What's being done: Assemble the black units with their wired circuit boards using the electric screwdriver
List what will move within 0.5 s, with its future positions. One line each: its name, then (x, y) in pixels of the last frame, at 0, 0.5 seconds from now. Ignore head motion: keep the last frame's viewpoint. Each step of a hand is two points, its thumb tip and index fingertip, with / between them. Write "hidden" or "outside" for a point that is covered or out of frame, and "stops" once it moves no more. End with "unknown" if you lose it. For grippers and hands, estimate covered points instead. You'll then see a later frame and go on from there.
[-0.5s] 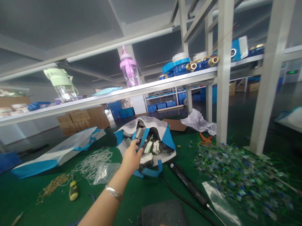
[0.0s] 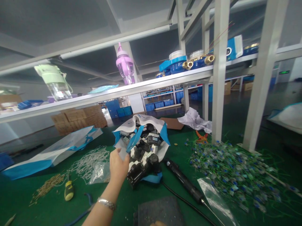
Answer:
left hand: (127, 154)/(121, 149) (133, 171)/(129, 168)

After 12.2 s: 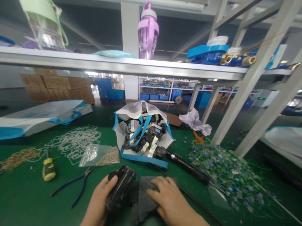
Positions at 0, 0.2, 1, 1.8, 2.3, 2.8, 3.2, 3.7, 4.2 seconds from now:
black plastic unit with cylindrical housing: (121, 187) (115, 189) (142, 200) (150, 215) (147, 208) (147, 206) stops
black electric screwdriver: (188, 168) (188, 168) (188, 168) (188, 168) (188, 168) (188, 168) (193, 166) (194, 165) (197, 162)
dark gray cloth: (151, 196) (141, 204) outside (149, 223) stops
left hand: (119, 176)/(120, 176) (113, 177)/(116, 178) (141, 183)/(144, 192) (148, 195)/(145, 190) outside/(147, 203) outside/(144, 207) (140, 224)/(142, 205) (140, 218)/(141, 203) outside/(143, 201)
right hand: (158, 203)/(147, 192) outside/(140, 197) outside (185, 204)/(180, 203) (192, 178)/(188, 165) (185, 164)/(180, 157) (190, 169)/(187, 155) unknown

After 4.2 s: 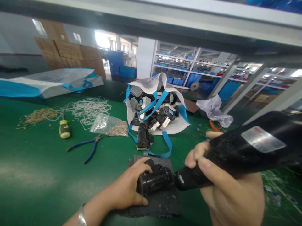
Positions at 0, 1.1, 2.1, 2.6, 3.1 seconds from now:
black plastic unit with cylindrical housing: (155, 179) (155, 178) (157, 180) (158, 180) (162, 185)
black electric screwdriver: (238, 153) (210, 168) (188, 193) (191, 194) (222, 170)
left hand: (145, 206)/(151, 175) (149, 204)/(151, 174) (153, 200)/(154, 175) (153, 201)/(154, 175) (156, 201)/(161, 181)
right hand: (200, 155)/(212, 135) (193, 163)/(204, 146) (176, 185)/(182, 165) (179, 182)/(185, 175) (217, 156)/(237, 140)

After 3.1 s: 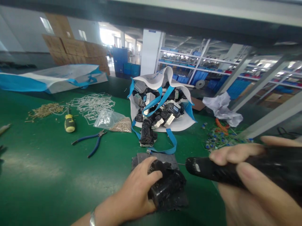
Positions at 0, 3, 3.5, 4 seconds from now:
black plastic unit with cylindrical housing: (166, 183) (166, 178) (167, 178) (167, 174)
black electric screwdriver: (248, 171) hidden hidden (267, 140)
left hand: (160, 199)/(165, 179) (151, 193)/(171, 178) (152, 195)/(172, 176) (156, 190)/(164, 168)

